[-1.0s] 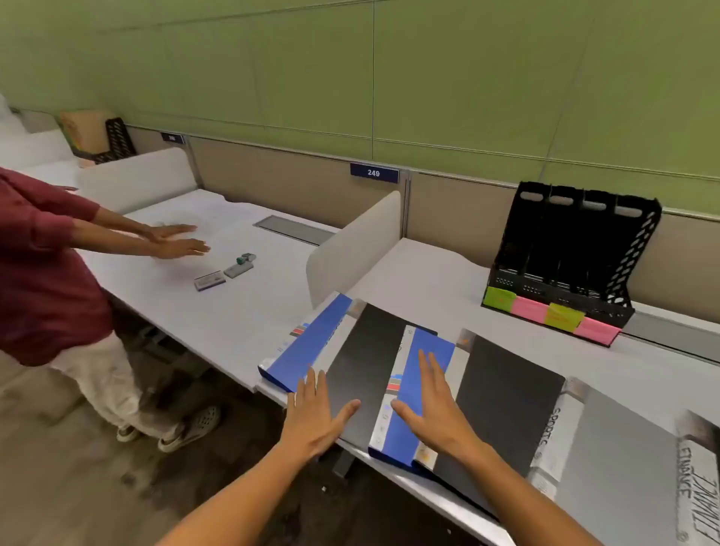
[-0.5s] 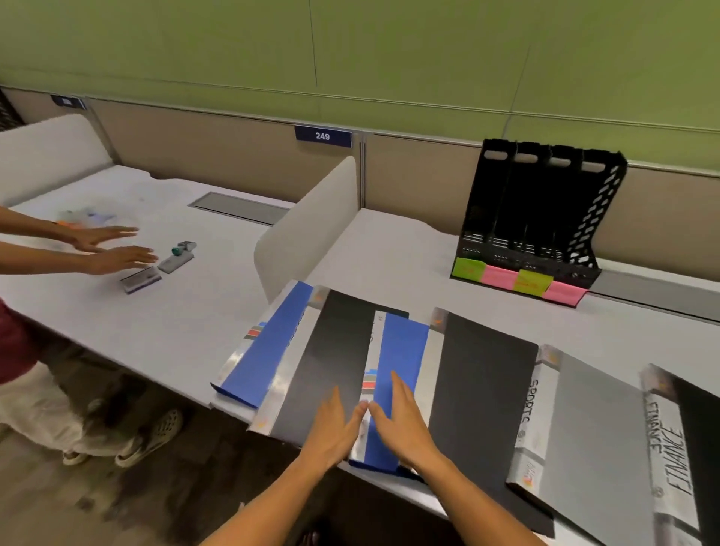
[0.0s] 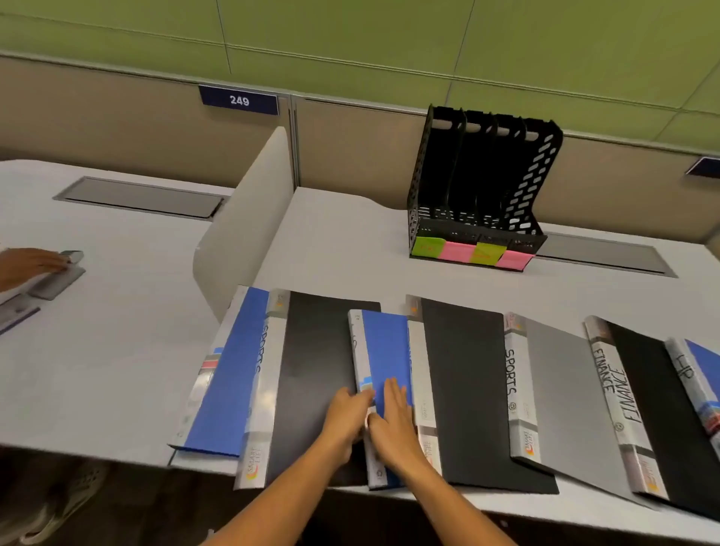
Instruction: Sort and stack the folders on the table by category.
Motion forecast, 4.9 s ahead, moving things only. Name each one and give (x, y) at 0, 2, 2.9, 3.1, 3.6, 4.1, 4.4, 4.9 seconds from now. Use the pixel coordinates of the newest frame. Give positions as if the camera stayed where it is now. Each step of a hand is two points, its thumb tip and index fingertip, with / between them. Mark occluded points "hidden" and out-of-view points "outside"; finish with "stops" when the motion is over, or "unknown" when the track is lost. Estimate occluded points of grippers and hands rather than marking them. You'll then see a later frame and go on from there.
blue HR folder: (385, 377) outside outside outside outside outside outside outside
left hand: (373, 393)/(368, 397) outside outside outside outside/(716, 390) outside outside outside
right hand: (375, 412)/(390, 376) outside outside outside outside outside outside outside

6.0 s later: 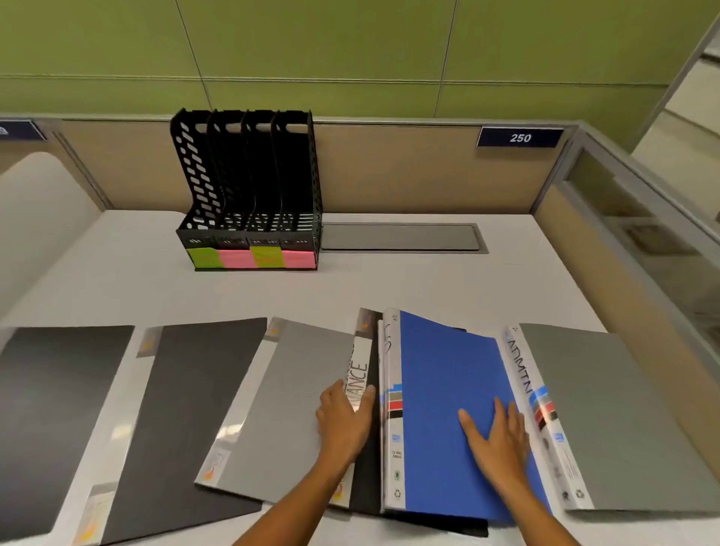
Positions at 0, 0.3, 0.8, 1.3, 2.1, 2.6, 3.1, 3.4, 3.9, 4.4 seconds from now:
blue HR folder: (456, 417) (457, 415) (455, 417) (447, 411) (335, 408) stops
blue HR folder: (384, 417) (384, 417) (383, 400) (387, 406) hidden hidden hidden hidden hidden (341, 418)
black FINANCE folder: (366, 417) (365, 415) (364, 414) (348, 419) (248, 402) (218, 477) (180, 480) (103, 457) outside (56, 443)
left hand: (371, 387)/(345, 378) (372, 397)/(339, 383) (368, 396)/(344, 388) (338, 410)/(329, 401) (193, 417)/(179, 391) (143, 507)/(110, 457) (95, 514)/(85, 475) (13, 492)/(29, 463) outside outside/(2, 442)
right hand: (463, 414)/(499, 399) (410, 422)/(438, 373) (371, 443)/(392, 389) (387, 440)/(384, 389) (326, 413)/(356, 380) (313, 462)/(318, 422) (281, 458)/(289, 428) (226, 454)/(236, 419) (127, 455)/(137, 426) (154, 434)/(198, 410)

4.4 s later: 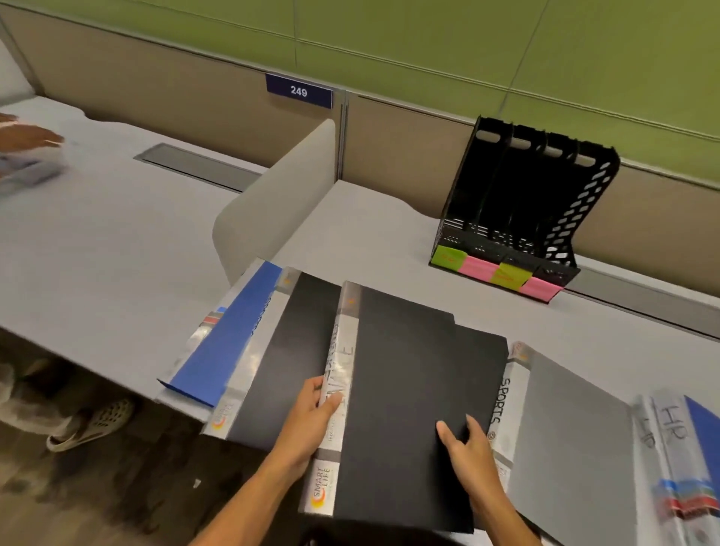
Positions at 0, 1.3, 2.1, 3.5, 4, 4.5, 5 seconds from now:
black FINANCE folder: (391, 405) (463, 414) (440, 420) (466, 437) stops
black FINANCE folder: (481, 371) (481, 371) (444, 427) (458, 440) stops
gray SPORTS folder: (568, 445) (568, 445) (568, 445) (568, 445) (568, 445) (573, 455) (552, 436)
left hand: (339, 395)/(336, 383) (435, 399)/(417, 373) (398, 401)/(397, 365) (430, 403)/(423, 359) (563, 452)/(530, 397) (593, 471)/(560, 420) (561, 440)/(543, 412)
right hand: (439, 423)/(461, 412) (482, 435)/(513, 418) (481, 436)/(506, 414) (528, 439)/(538, 419) (595, 479)/(628, 462) (597, 487)/(628, 484) (610, 479)/(629, 464)

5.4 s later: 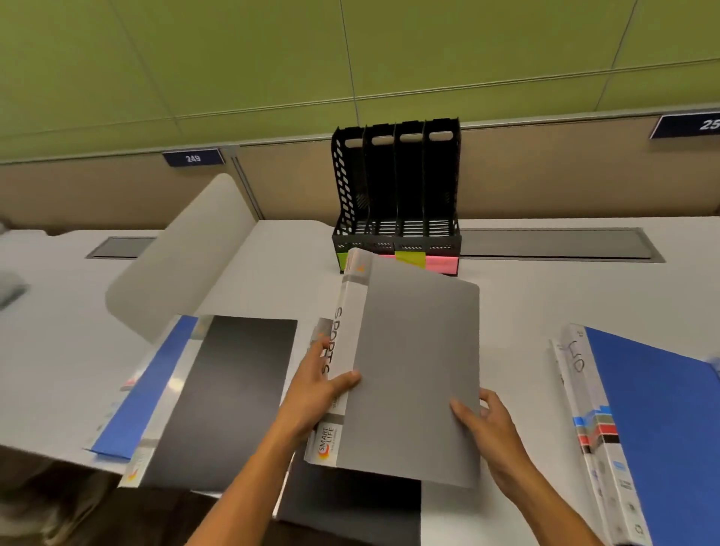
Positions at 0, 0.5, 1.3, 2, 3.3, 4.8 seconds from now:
gray SPORTS folder: (399, 369) (252, 359) (203, 389) (253, 388) (327, 401) (331, 401)
black SPORTS folder: (219, 400) (219, 400) (219, 400) (265, 413) (332, 419) (316, 490)
left hand: (359, 375)/(344, 344) (200, 360)/(183, 336) (152, 387)/(155, 383) (208, 387)/(211, 373) (292, 386)/(281, 363) (512, 493)/(490, 438)
right hand: (449, 399)/(461, 391) (307, 393)/(317, 374) (247, 405)/(275, 389) (289, 408)/(316, 386) (351, 426)/(388, 396) (592, 508)/(628, 475)

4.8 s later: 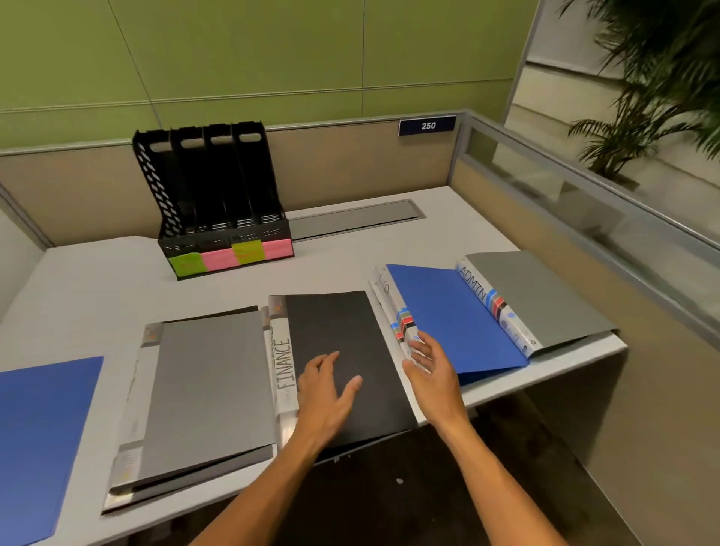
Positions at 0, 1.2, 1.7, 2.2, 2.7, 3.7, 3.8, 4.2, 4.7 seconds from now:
blue ADMIN folder: (39, 445) (39, 445) (39, 445) (39, 445) (6, 461) (162, 288) (204, 277) (454, 290) (551, 301)
left hand: (359, 377)/(339, 351) (242, 392)/(218, 374) (62, 432)/(40, 419) outside outside (72, 370)/(7, 320) (122, 355)/(68, 302) (431, 312)/(409, 266) (524, 307)/(510, 286)
right hand: (404, 360)/(417, 332) (278, 385)/(286, 351) (106, 437)/(124, 397) (20, 487)/(60, 437) (6, 505)/(66, 442) (184, 351)/(213, 329) (226, 342)/(252, 319) (487, 339)/(517, 322) (594, 322)/(609, 313)

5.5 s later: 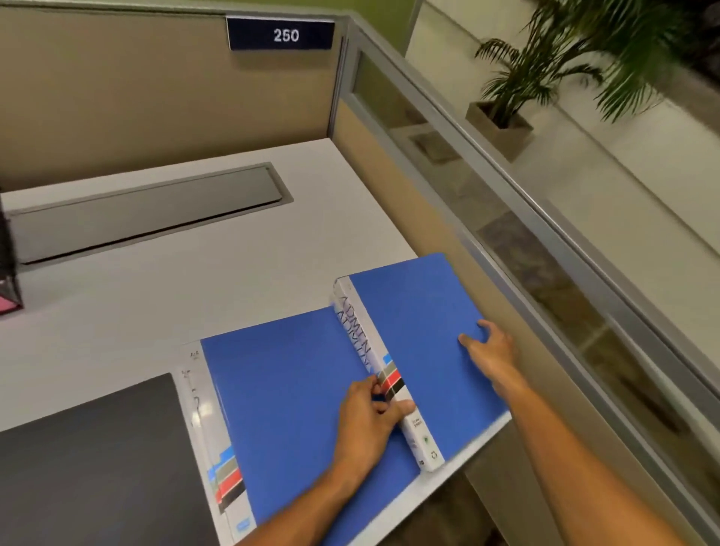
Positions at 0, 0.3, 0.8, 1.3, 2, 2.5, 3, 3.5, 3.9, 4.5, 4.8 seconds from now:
blue HR folder: (298, 428) (298, 428) (298, 428) (309, 439) (301, 471) outside outside hidden hidden outside outside
blue HR folder: hidden hidden hidden (307, 438) (295, 461) outside outside outside outside outside outside
left hand: (412, 405)/(399, 391) (419, 390)/(395, 372) (314, 425)/(291, 381) (268, 454)/(224, 439) (261, 509)/(244, 492) outside unknown
right hand: (459, 334)/(476, 323) (439, 333)/(451, 320) (355, 394)/(365, 356) (327, 444)/(353, 385) (337, 463)/(346, 405) outside/(252, 498) outside outside unknown

